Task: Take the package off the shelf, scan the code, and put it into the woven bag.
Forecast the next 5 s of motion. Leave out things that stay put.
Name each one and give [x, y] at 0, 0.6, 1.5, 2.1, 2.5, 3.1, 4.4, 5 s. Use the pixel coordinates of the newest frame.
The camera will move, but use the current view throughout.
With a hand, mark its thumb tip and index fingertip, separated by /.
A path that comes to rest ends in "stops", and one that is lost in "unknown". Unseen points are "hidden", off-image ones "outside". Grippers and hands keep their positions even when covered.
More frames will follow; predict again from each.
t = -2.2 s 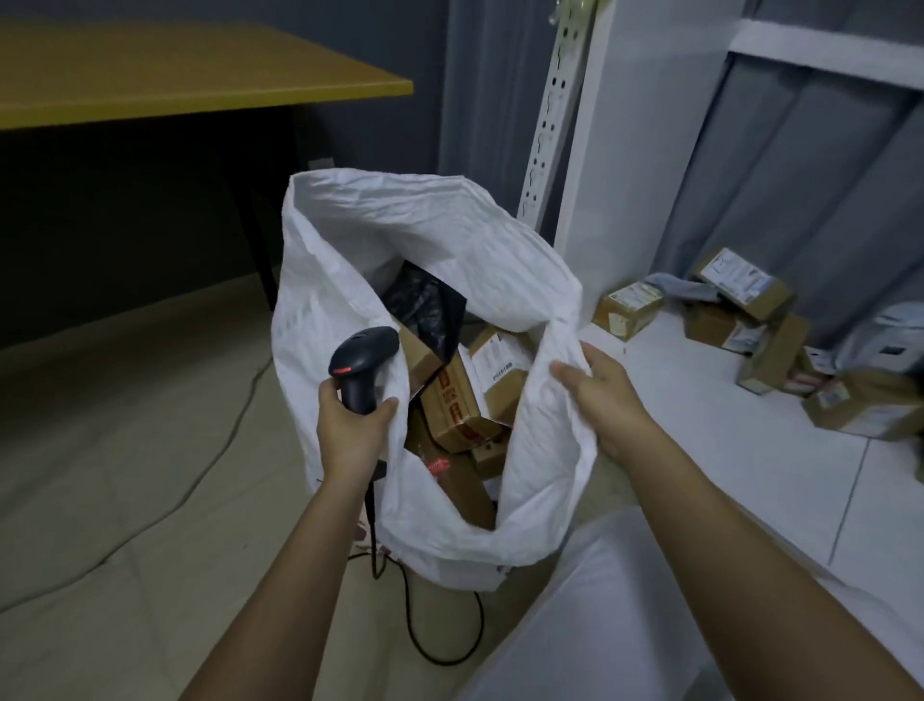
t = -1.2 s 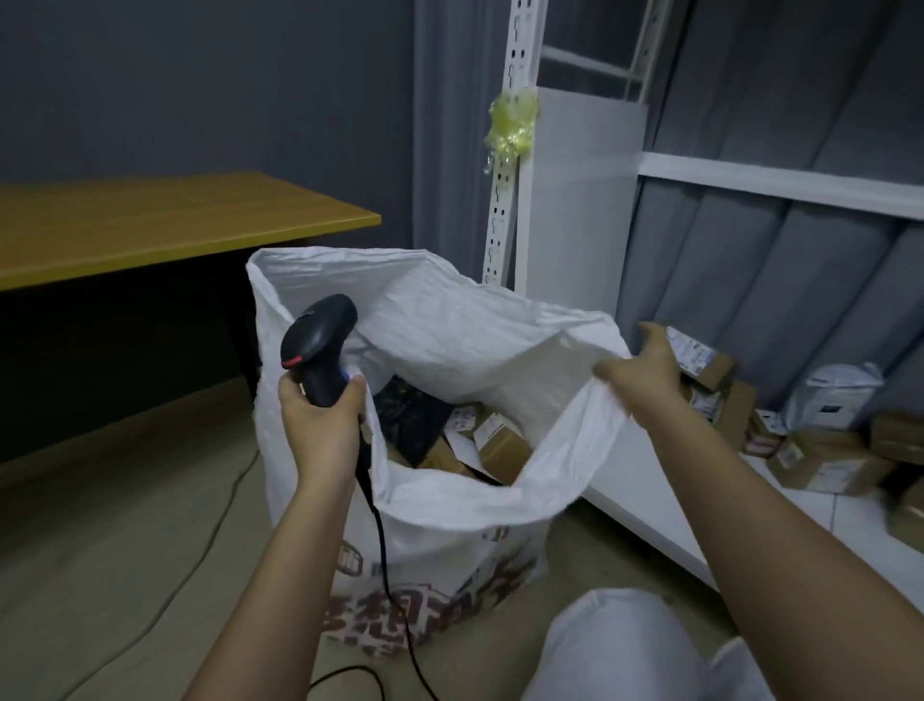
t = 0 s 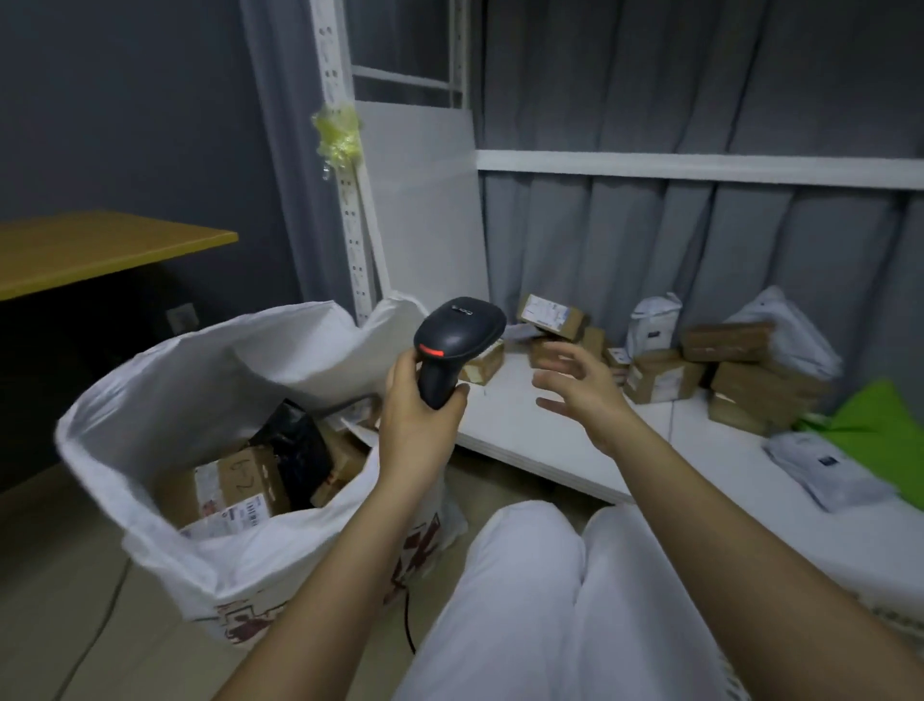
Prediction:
black barcode scanner: [452, 347] [711, 384] [710, 432] [628, 418] [618, 405] [535, 379] [553, 402] [548, 377]
gray mailer labeled 010: [827, 470] [827, 470] [803, 465] [693, 469] [654, 462] [590, 406] [597, 421] [592, 387]
left hand: [466, 380]/[443, 346] [710, 409]/[698, 376] [710, 449]/[703, 434] [631, 439]/[623, 427] [626, 426]/[616, 413] [548, 399]/[532, 386] [556, 424]/[544, 404] [556, 400]/[541, 383]
right hand: [533, 374]/[540, 346] [782, 485]/[781, 473] [802, 484]/[809, 495] [684, 464]/[737, 485] [649, 462]/[659, 471] [598, 410]/[608, 415] [599, 429]/[612, 429] [588, 399]/[603, 397]

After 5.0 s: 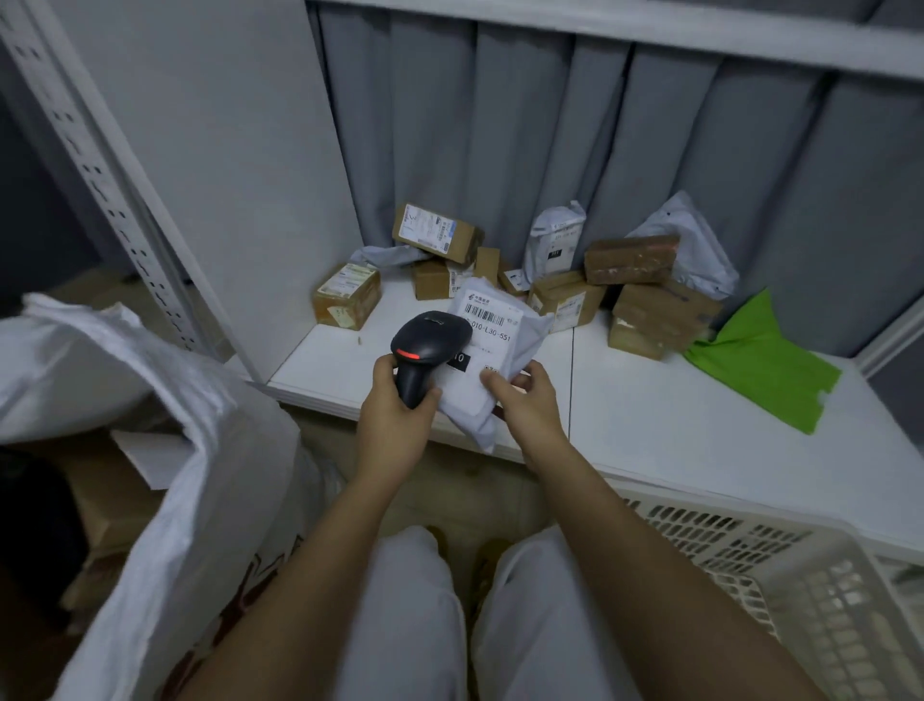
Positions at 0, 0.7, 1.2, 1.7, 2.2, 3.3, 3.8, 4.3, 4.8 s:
black barcode scanner: [424, 351] hidden outside [199, 319] [516, 290] [487, 253] [449, 266] [403, 323] [455, 350]
gray mailer labeled 010: [488, 354] outside [100, 522] [117, 554] stops
gray mailer labeled 231: [554, 240] [554, 240] [554, 240] [554, 240] [554, 240] [548, 254] [528, 278] [495, 363] [481, 412]
right hand: [483, 373]/[502, 362] outside outside [379, 309]/[371, 290] [596, 352]/[595, 346] [548, 256]/[554, 234] [543, 267]/[571, 275] [517, 361]/[539, 353] [487, 380]/[516, 360]

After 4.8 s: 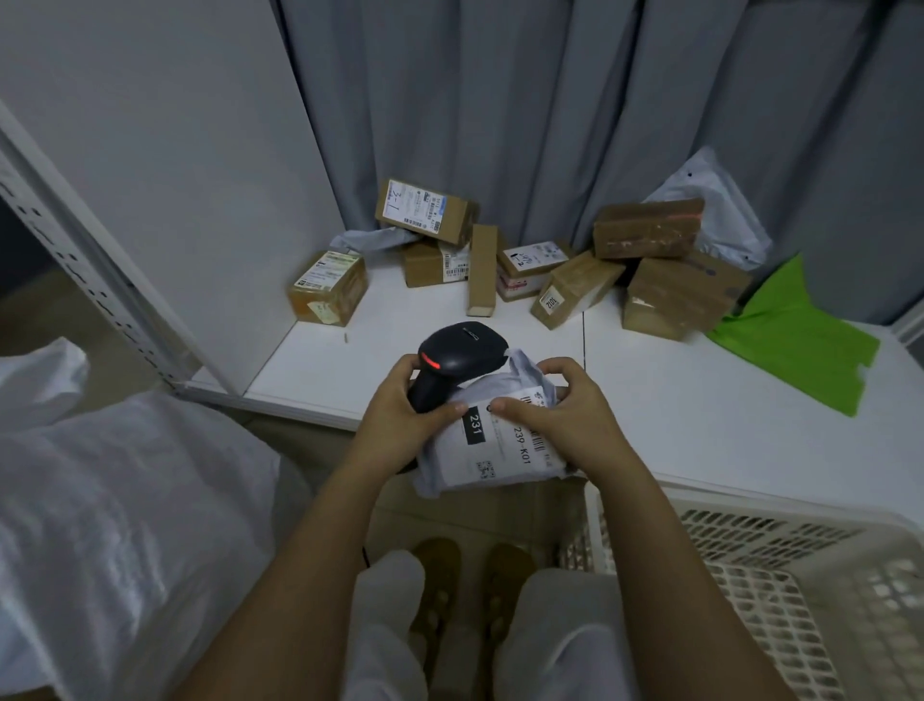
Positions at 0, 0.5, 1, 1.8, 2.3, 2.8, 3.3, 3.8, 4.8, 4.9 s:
black barcode scanner: [455, 360] [398, 342] [416, 359] [443, 375] [425, 352] hidden hidden outside hidden hidden
white woven bag: [130, 535] [130, 535] [130, 535] [130, 535] [130, 535] [130, 535] [130, 535] [234, 589] [228, 536] [218, 529]
gray mailer labeled 231: [491, 434] [485, 373] [507, 386] [505, 395] [511, 372] hidden hidden outside outside outside
left hand: [466, 401]/[443, 363] [432, 369]/[407, 351] [433, 394]/[408, 365] [450, 411]/[428, 380] [443, 397]/[417, 366] unknown
right hand: [496, 398]/[530, 367] [494, 384]/[525, 350] [521, 384]/[546, 378] [514, 391]/[541, 383] [515, 382]/[554, 367] unknown

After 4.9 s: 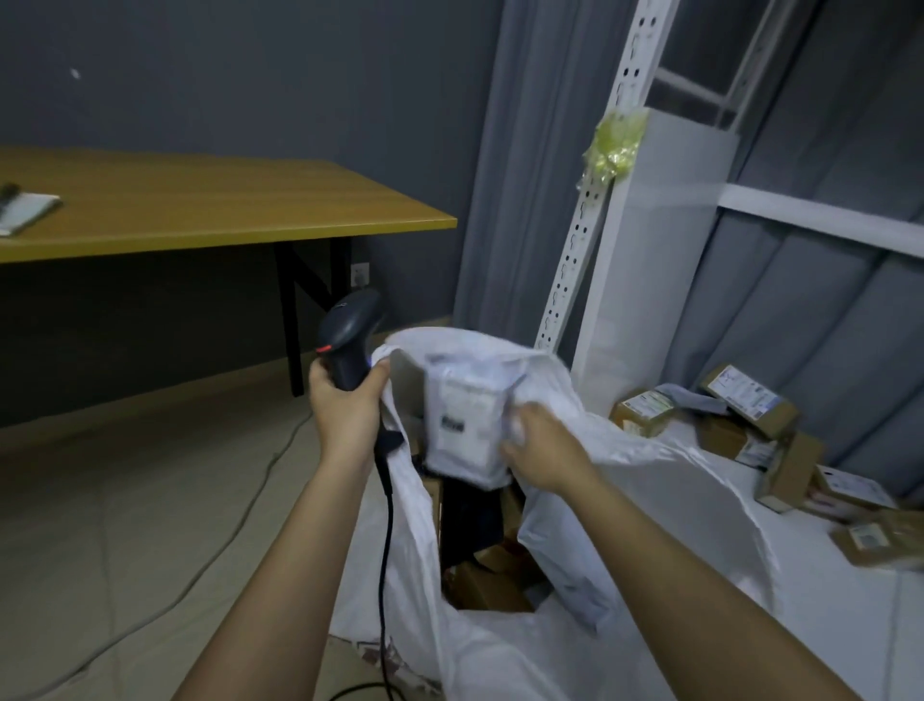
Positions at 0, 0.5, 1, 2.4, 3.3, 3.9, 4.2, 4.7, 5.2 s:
black barcode scanner: [348, 337] [400, 373] [442, 318] [417, 289] [484, 307] [508, 318] [537, 343] [693, 397] [914, 502]
white woven bag: [527, 535] [503, 530] [477, 501] [512, 478] [515, 464] [520, 465] [517, 486] [598, 444] [598, 444]
gray mailer labeled 231: [469, 419] [461, 451] hidden hidden hidden hidden hidden hidden hidden
left hand: [385, 358]/[348, 348] [435, 391]/[401, 376] [478, 334]/[448, 326] [464, 305]/[429, 299] [539, 333]/[492, 320] [551, 346]/[508, 334] [579, 374]/[536, 356] [747, 449]/[657, 384] outside/[890, 502]
right hand: [495, 439]/[509, 395] [620, 520]/[646, 470] [588, 368]/[580, 365] [566, 322]/[571, 345] [659, 478]/[668, 500] [667, 391]/[659, 398] [677, 425]/[679, 416] [809, 482]/[806, 466] outside

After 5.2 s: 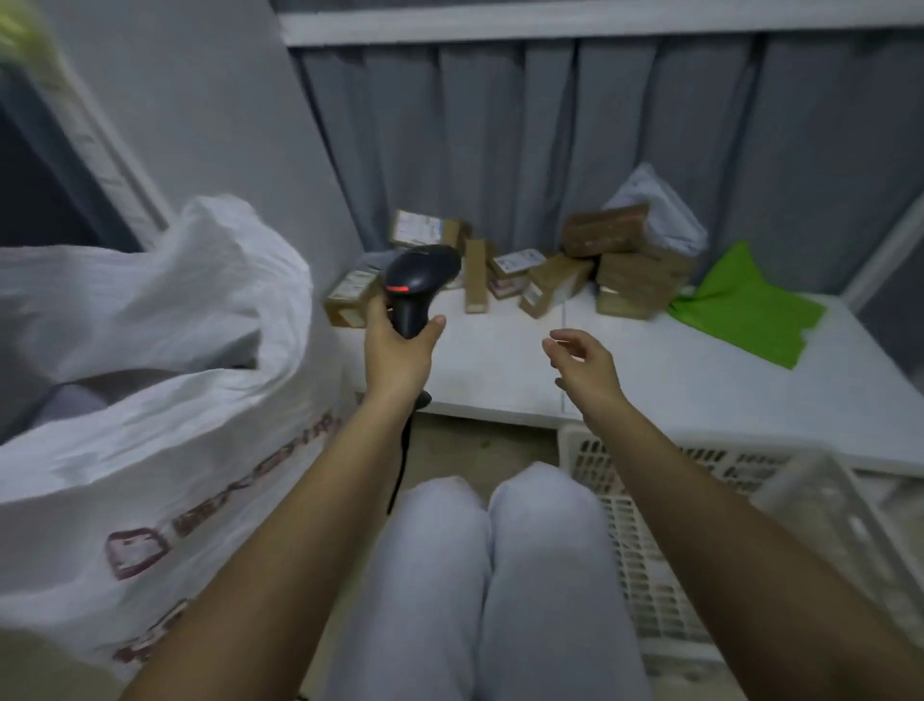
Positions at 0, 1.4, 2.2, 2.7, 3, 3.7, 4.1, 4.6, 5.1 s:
black barcode scanner: [416, 285] [526, 248] [417, 311] [402, 335] [388, 324] [419, 321] [431, 337] [447, 345] [446, 345]
dark brown taped box: [605, 231] [602, 230] [500, 330] [476, 331] [478, 335] [463, 348] [506, 343] stops
left hand: [441, 312]/[408, 293] [536, 260]/[524, 255] [442, 325]/[422, 315] [429, 344]/[401, 335] [417, 337]/[392, 328] [440, 344]/[416, 320] [446, 360]/[426, 339] [453, 369]/[438, 343] [453, 368]/[436, 343]
right hand: [545, 339]/[547, 337] [594, 248]/[588, 218] [516, 327]/[536, 326] [486, 336]/[537, 311] [516, 335]/[544, 335] [475, 364]/[495, 354] [496, 371]/[529, 354] [490, 368]/[525, 353] [488, 369]/[521, 353]

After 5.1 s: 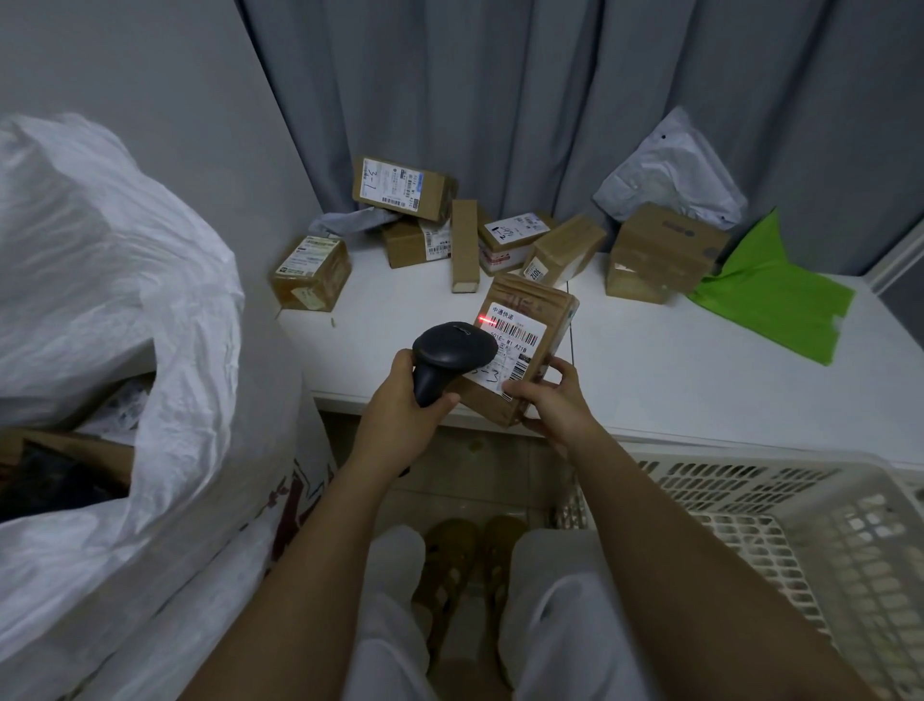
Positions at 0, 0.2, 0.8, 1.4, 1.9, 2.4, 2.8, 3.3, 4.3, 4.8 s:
black barcode scanner: [446, 358] [446, 358] [414, 315] hidden outside [483, 279] [472, 270] [502, 254] [591, 252] [572, 252]
dark brown taped box: [514, 347] [513, 347] [527, 302] outside hidden hidden hidden hidden hidden hidden
cardboard box with blue logo: [668, 247] [668, 247] [668, 247] [668, 247] [668, 247] [668, 247] [668, 247] [668, 247] [667, 243] [666, 223]
left hand: [458, 392]/[432, 354] [457, 393]/[431, 356] [448, 359]/[404, 310] unknown
right hand: [499, 384]/[538, 357] [499, 385]/[538, 357] [503, 351]/[542, 322] outside [344, 347]/[337, 293] [586, 372]/[575, 364] [558, 324]/[548, 317] [585, 296]/[594, 267] [670, 312]/[688, 255] [661, 264]/[706, 232]

